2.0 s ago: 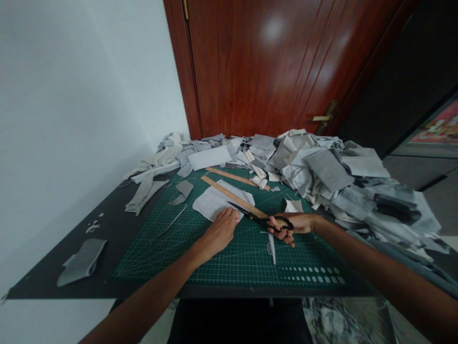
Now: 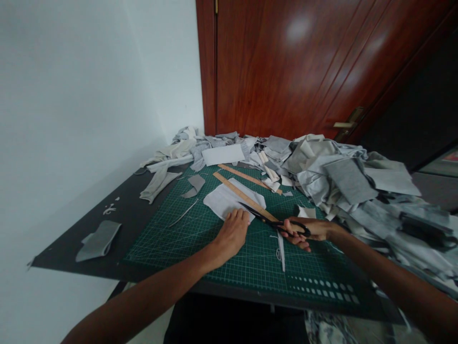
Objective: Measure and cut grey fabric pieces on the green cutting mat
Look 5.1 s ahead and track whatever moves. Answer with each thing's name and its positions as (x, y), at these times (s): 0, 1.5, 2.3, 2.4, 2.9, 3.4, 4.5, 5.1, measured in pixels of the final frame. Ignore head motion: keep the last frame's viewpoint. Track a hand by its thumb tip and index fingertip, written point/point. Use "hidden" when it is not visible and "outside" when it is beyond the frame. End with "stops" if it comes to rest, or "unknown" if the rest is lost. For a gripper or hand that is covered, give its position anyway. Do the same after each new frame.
black tailor scissors: (275, 223) (265, 219) (265, 216) (264, 215) (253, 210) (253, 210) (253, 211) (246, 207)
grey fabric piece: (233, 200) (236, 204) (237, 204) (236, 204) (235, 206) (235, 207) (235, 214) (235, 215)
left hand: (245, 222)/(249, 224) (249, 226)/(254, 231) (250, 226)/(255, 230) (251, 226)/(255, 230) (255, 227)/(259, 232) (255, 227)/(258, 233) (245, 210)/(250, 199) (244, 220)/(253, 199)
right hand: (282, 228)/(288, 237) (270, 222)/(277, 230) (271, 213)/(276, 228) (269, 212)/(273, 228) (255, 210)/(263, 224) (256, 209)/(263, 223) (256, 218)/(267, 217) (249, 211)/(256, 215)

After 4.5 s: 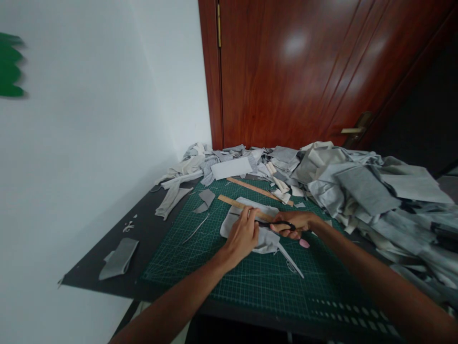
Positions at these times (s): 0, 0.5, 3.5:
grey fabric piece: (248, 228) (248, 229) (255, 241)
left hand: (257, 223)/(262, 212) (257, 233)/(265, 212) (261, 225)/(268, 222)
right hand: (269, 232)/(281, 230) (261, 225)/(269, 229) (296, 215)/(291, 220)

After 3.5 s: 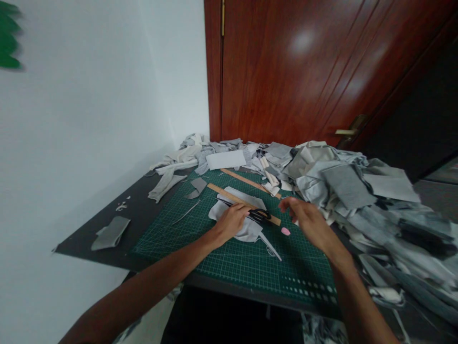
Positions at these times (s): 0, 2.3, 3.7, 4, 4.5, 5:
black tailor scissors: (250, 212) (250, 212) (284, 182) (285, 189) (284, 194) (286, 191)
grey fabric piece: (237, 224) (237, 224) (237, 224) (237, 224) (241, 228) (248, 217)
left hand: (247, 214)/(254, 212) (248, 215)/(256, 215) (233, 203)/(239, 206) (236, 210)/(241, 211) (240, 210)/(242, 209) (247, 202)/(246, 204)

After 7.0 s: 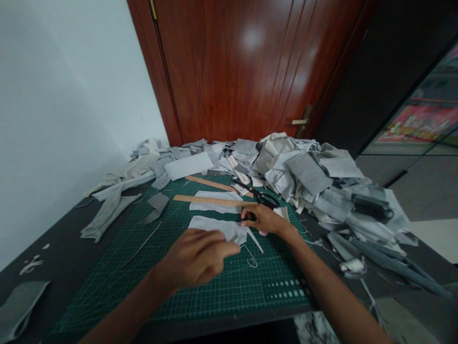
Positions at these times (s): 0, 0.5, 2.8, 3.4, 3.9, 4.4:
grey fabric piece: (217, 229) (217, 229) (216, 227) (209, 218) (212, 212) (217, 212)
thin grey fabric strip: (255, 241) (260, 219) (260, 211) stops
left hand: (217, 243)/(224, 234) (213, 218)/(220, 214) (211, 212)/(211, 216) (204, 206)/(207, 206) (205, 206)/(205, 205) (209, 217)/(212, 207)
right hand: (240, 226)/(243, 221) (253, 211)/(250, 210) (221, 291)/(212, 293) (226, 216)/(225, 208) (227, 216)/(227, 198) (236, 205)/(231, 203)

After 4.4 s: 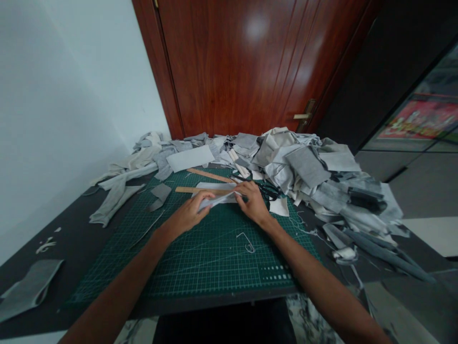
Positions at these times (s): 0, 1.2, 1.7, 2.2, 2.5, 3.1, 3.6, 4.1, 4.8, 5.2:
wooden ruler: (217, 192) (217, 192) (217, 192) (217, 193) (215, 193) (221, 179) (226, 209) (231, 208) stops
grey fabric piece: (218, 200) (223, 225) (222, 220) (221, 216) stops
pink tailor's chalk: (266, 217) (266, 217) (266, 217) (266, 217) (266, 217) (266, 217) (266, 217) (266, 217) (264, 218) (238, 205)
left hand: (210, 206)/(212, 197) (214, 218)/(218, 216) (213, 214)/(221, 204) (211, 209)/(214, 204) (208, 201)/(210, 194) (195, 192)/(201, 189) (214, 209)/(217, 209) (215, 215)/(218, 211) (214, 212)/(220, 211) (216, 210)/(221, 208)
right hand: (236, 195)/(231, 194) (237, 220)/(236, 214) (237, 207)/(233, 202) (243, 196)/(241, 193) (246, 196)/(242, 194) (247, 191)/(247, 192) (243, 210)/(242, 205) (256, 204)/(257, 207) (261, 222)/(266, 220) (236, 207)/(237, 207)

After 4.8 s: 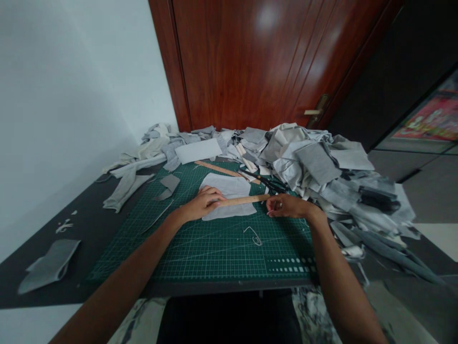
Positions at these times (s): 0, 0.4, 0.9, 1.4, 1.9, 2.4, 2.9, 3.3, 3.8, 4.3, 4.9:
pink tailor's chalk: (270, 212) (246, 198) (221, 203) (215, 204) (225, 202) (234, 201) (242, 199) (254, 196) (259, 194) (239, 197) (221, 202)
left hand: (221, 204)/(227, 203) (223, 202)/(228, 201) (217, 200)/(225, 195) (218, 201)/(223, 197) (220, 199)/(223, 200) (221, 200)/(223, 201) (222, 200)/(223, 202) (221, 200)/(223, 202) (222, 208)/(226, 200) (222, 213)/(227, 200) (223, 215)/(223, 204)
right hand: (268, 215)/(272, 214) (244, 200)/(245, 200) (220, 207)/(219, 208) (217, 207)/(215, 207) (225, 205)/(224, 204) (234, 202)/(233, 202) (243, 202)/(241, 202) (254, 199)/(252, 199) (258, 197)/(256, 197) (238, 198)/(237, 198) (221, 205)/(220, 206)

